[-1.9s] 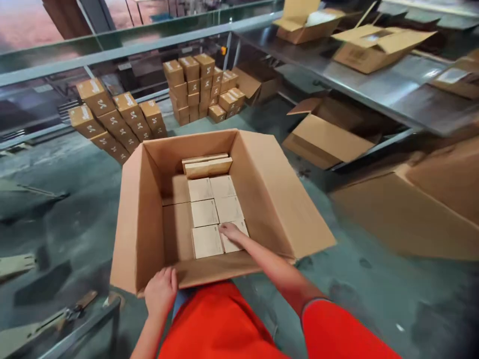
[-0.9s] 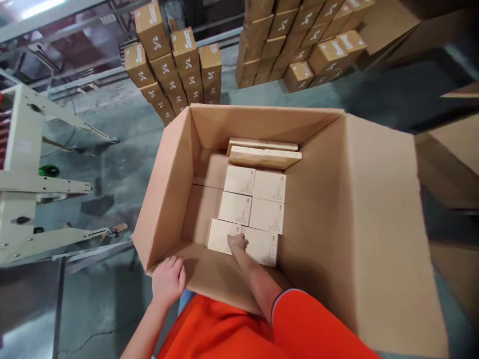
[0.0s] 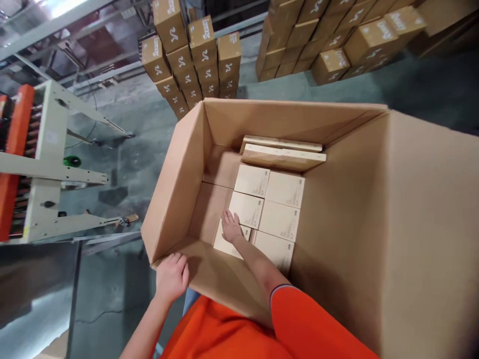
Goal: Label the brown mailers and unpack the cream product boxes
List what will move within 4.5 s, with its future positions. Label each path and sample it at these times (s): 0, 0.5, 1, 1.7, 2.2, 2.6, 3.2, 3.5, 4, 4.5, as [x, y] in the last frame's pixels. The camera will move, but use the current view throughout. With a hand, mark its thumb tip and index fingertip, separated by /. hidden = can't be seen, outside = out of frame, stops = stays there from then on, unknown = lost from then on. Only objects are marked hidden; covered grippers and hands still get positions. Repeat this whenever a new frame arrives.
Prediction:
cream product box: [231, 240] [234, 231] [175, 347] [178, 307] [152, 348] [117, 345] [100, 357] outside outside outside
left hand: [185, 262]/[188, 260] [189, 252]/[191, 239] [131, 299]/[146, 245] outside/[104, 330] outside outside outside outside outside/[102, 304] [81, 350]/[108, 316]
right hand: [223, 233]/[219, 219] [240, 218]/[250, 193] [189, 314]/[215, 250] [193, 275]/[224, 240] [180, 290]/[214, 241] outside outside outside/[196, 258] outside/[167, 302] outside/[158, 310]

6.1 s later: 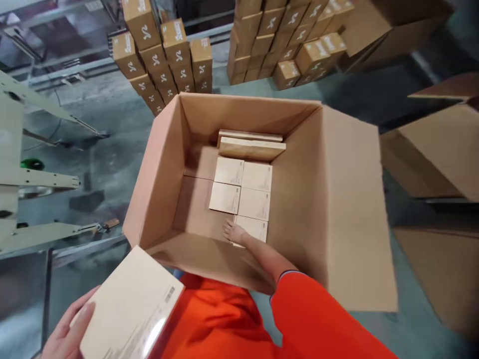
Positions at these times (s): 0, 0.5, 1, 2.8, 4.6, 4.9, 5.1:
cream product box: [132, 309] [144, 315] [146, 289] hidden [128, 258] [115, 266] [113, 278]
cream product box: [252, 231] [248, 229] [242, 227] hidden hidden hidden hidden
cream product box: [225, 197] [225, 197] [225, 197] [228, 193] [211, 199] [177, 214] [168, 227]
left hand: [93, 297]/[97, 290] [113, 298]/[110, 291] [109, 274]/[114, 264] unknown

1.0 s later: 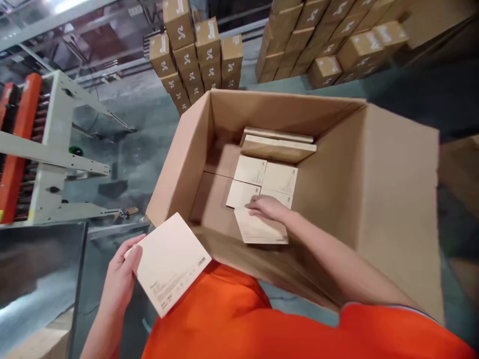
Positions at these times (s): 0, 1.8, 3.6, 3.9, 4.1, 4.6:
cream product box: [170, 262] hidden [159, 232] [147, 238] [144, 248] [130, 261]
cream product box: [242, 194] [248, 192] [237, 190] [201, 202] [192, 212] [192, 254]
right hand: [249, 212]/[249, 211] [257, 199]/[258, 199] [248, 214]/[247, 190] [202, 210]/[214, 194] [189, 220]/[203, 201] [181, 261]/[184, 242]

